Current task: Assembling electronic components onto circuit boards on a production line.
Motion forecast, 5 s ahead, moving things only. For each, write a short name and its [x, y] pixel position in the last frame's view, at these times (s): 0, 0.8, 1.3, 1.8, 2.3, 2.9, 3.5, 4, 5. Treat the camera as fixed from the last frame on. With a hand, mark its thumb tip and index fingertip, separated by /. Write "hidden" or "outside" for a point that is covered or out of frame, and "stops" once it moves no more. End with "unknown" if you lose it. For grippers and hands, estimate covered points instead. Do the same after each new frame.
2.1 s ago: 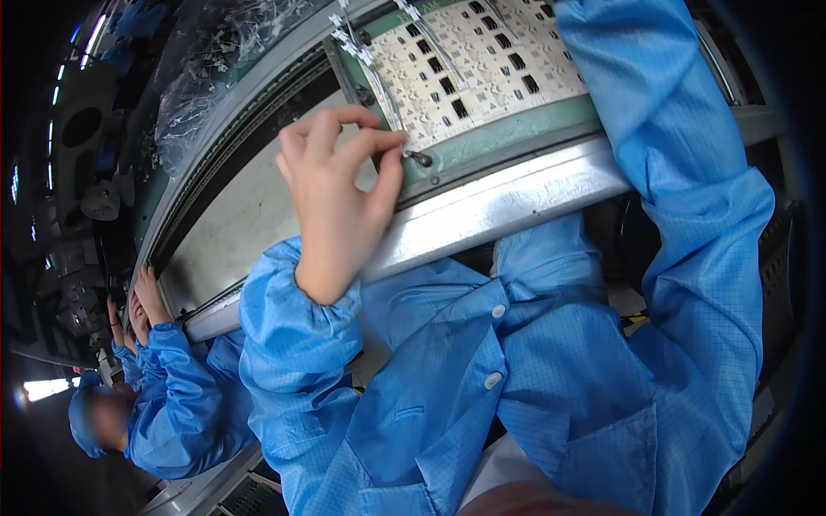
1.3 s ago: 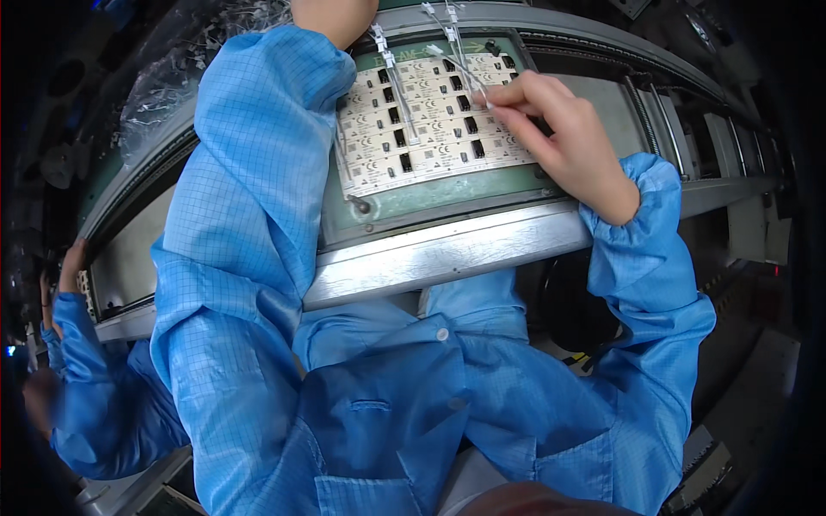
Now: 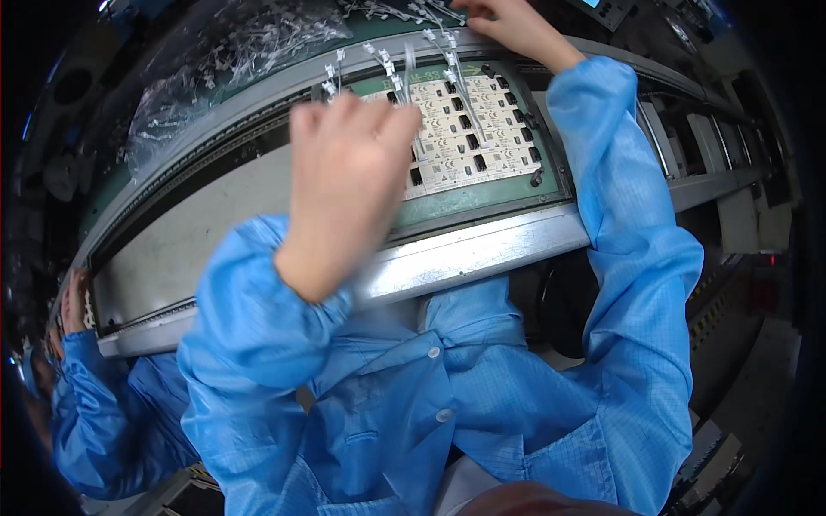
white wire with connector: [408, 77] [403, 135] [403, 135] [406, 139] [407, 135] [406, 128] [419, 149] [423, 143] [423, 143]
white wire with connector: hidden hidden hidden [471, 92] [474, 126] stops
left hand: [394, 141]/[406, 129] [409, 186]/[410, 179] [402, 185]/[403, 177] [409, 194]/[414, 182] [420, 181]/[427, 165] [417, 173]/[423, 156] [413, 165]/[420, 140] [423, 97]/[400, 86] [400, 49]/[404, 37]
right hand: [472, 21]/[463, 10] outside outside [506, 122]/[497, 109] [510, 168]/[502, 158] [506, 167]/[504, 158] [523, 165]/[506, 152] [486, 50]/[453, 44] [477, 48]/[470, 36]

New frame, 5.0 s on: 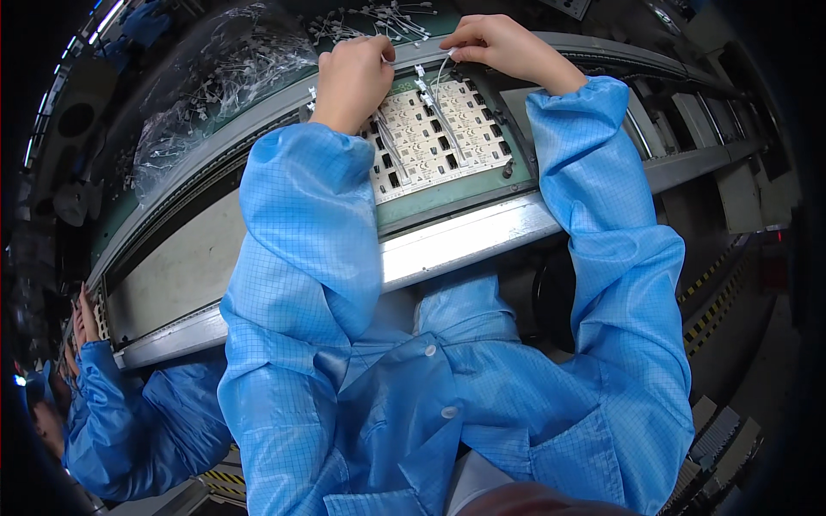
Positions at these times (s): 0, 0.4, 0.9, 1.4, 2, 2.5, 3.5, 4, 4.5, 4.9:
left hand: [380, 63]/[383, 52] [388, 65]/[394, 63] [384, 63]/[389, 62] [384, 56]/[383, 62] [416, 73]/[421, 68] [324, 64]/[310, 63] [355, 83]/[360, 72] [321, 133]/[335, 131] [337, 151]/[355, 145] [351, 164]/[359, 160]
right hand: [453, 55]/[446, 44] [457, 59]/[453, 54] [468, 66]/[466, 59] [469, 69]/[460, 58] [472, 39]/[463, 36] [472, 34]/[467, 30] [467, 34]/[466, 31] [417, 98]/[408, 92] [450, 142]/[437, 139] [485, 94]/[472, 89]

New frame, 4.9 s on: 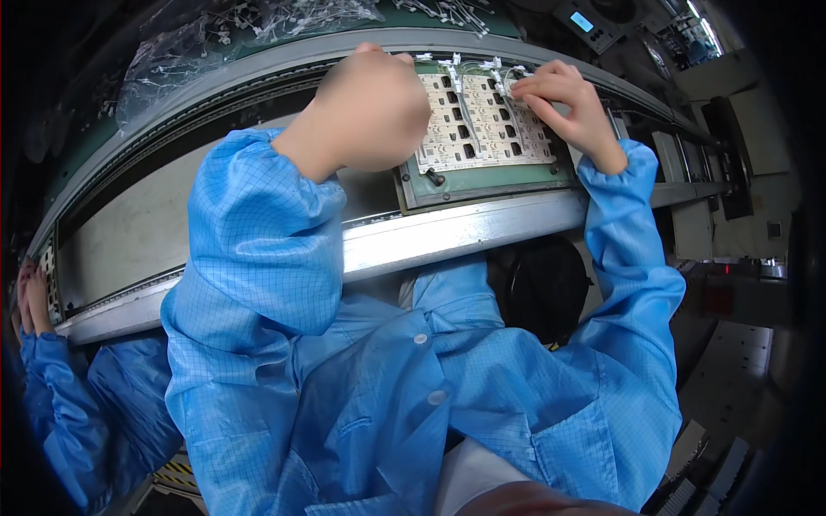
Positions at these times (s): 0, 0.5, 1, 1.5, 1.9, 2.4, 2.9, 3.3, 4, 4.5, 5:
green carrier with circuit board panel: [481, 125] [481, 125] [481, 125] [481, 125] [481, 125] [482, 118] [596, 129] [647, 138] [687, 153] hidden hidden
left hand: [400, 127]/[404, 126] [396, 107]/[403, 104] [405, 123]/[413, 124] [404, 133]/[413, 135] [419, 126]/[429, 124] [322, 15]/[348, 24] [336, 48]/[345, 54] [319, 59]/[330, 60] [320, 277]/[255, 247] [313, 317]/[246, 287] [337, 236]/[341, 184]
right hand: [531, 99]/[519, 91] [538, 125]/[526, 114] [549, 160]/[536, 153] [506, 122]/[490, 114] [462, 97]/[449, 89] [375, 137]/[322, 83] [553, 132]/[554, 70] [634, 136]/[649, 117] [680, 168]/[702, 163] unknown

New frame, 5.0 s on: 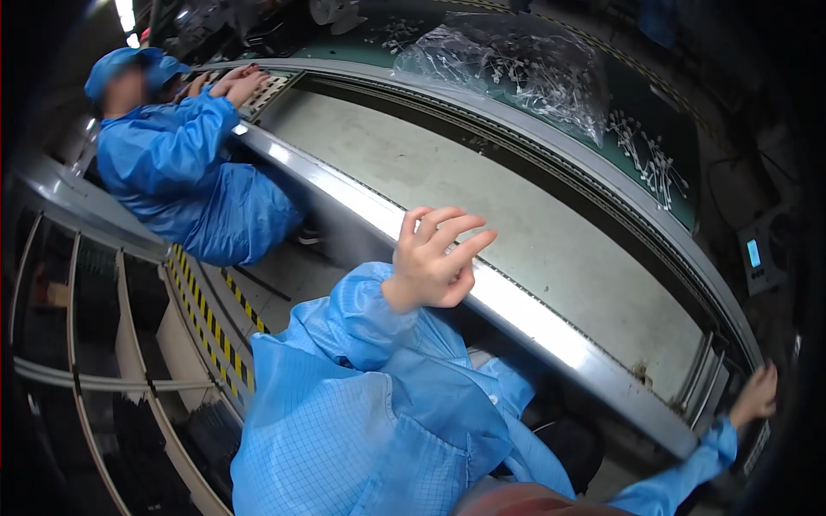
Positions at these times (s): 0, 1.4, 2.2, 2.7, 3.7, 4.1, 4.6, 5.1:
white wire with connector: hidden [653, 123] [555, 150] [556, 156] [558, 170] [557, 159] [555, 143] [560, 142]
white wire with connector: hidden hidden hidden hidden [703, 201] [682, 204] [687, 201] [688, 201]
left hand: [469, 262]/[500, 233] [532, 144]/[544, 131] [540, 148]/[544, 144] [553, 171]/[556, 171] [549, 169]/[561, 167] [546, 179]/[551, 174] [546, 174]/[549, 166] [544, 170]/[550, 164]

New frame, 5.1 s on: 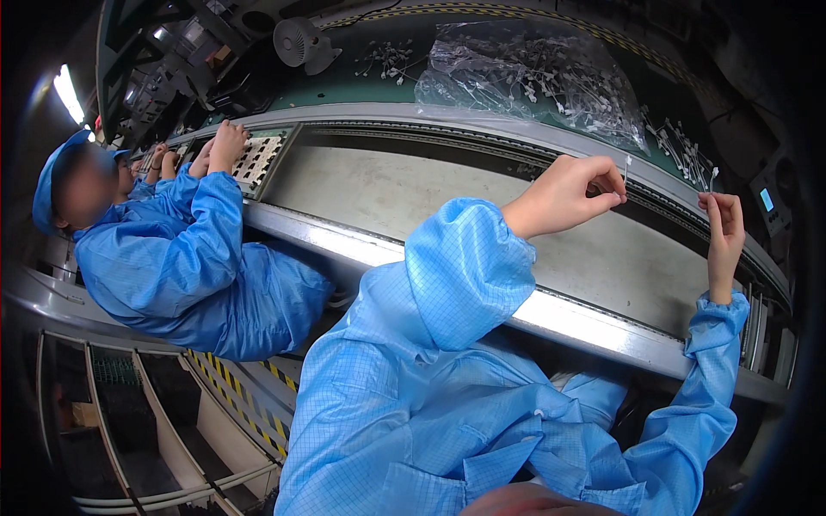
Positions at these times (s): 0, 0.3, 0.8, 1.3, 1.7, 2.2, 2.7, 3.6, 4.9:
green carrier with circuit board panel: [261, 160] [261, 160] [261, 160] [261, 160] [261, 160] [261, 160] [261, 160] [261, 160] [384, 177]
white wire with connector: [626, 170] [623, 185] hidden hidden hidden [624, 181] [623, 182] [442, 82] hidden
white wire with connector: [712, 182] [712, 182] [712, 182] [713, 182] [713, 183] [713, 182] [712, 182] [718, 181] [525, 77]
left hand: [618, 201]/[619, 193] [619, 199]/[617, 193] [621, 201]/[615, 192] [621, 203]/[614, 193] [620, 202]/[614, 193] [621, 204]/[614, 193] [620, 203]/[613, 194] [454, 99]/[449, 100] [345, 149]/[342, 148]
right hand: [710, 200]/[707, 197] [710, 201]/[707, 198] [710, 201]/[707, 198] [710, 201]/[707, 199] [710, 201]/[707, 200] [710, 202]/[707, 200] [710, 201]/[707, 200] [714, 201]/[710, 198] [527, 107]/[526, 100]

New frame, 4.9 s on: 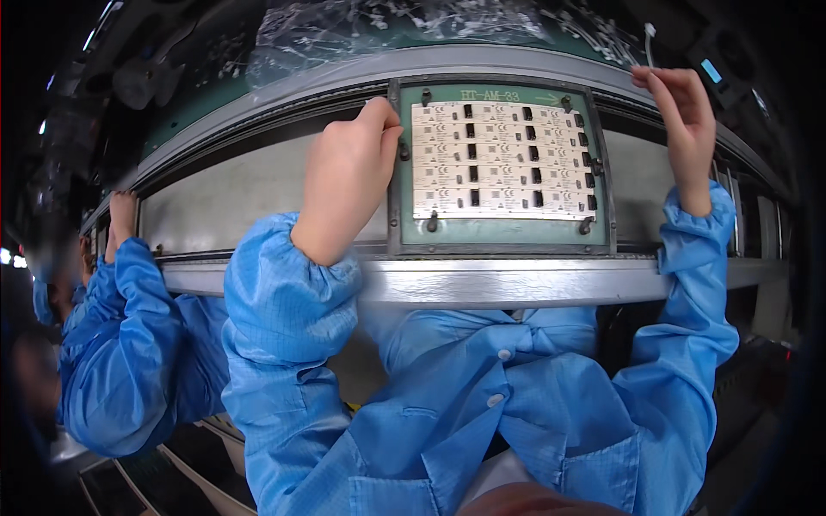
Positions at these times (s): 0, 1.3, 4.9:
white wire with connector: [649, 49] [479, 67] hidden
left hand: [395, 129]/[389, 127] [407, 102]/[413, 100] [445, 146]/[445, 135]
right hand: [655, 83]/[647, 71] [498, 106]/[499, 99] unknown

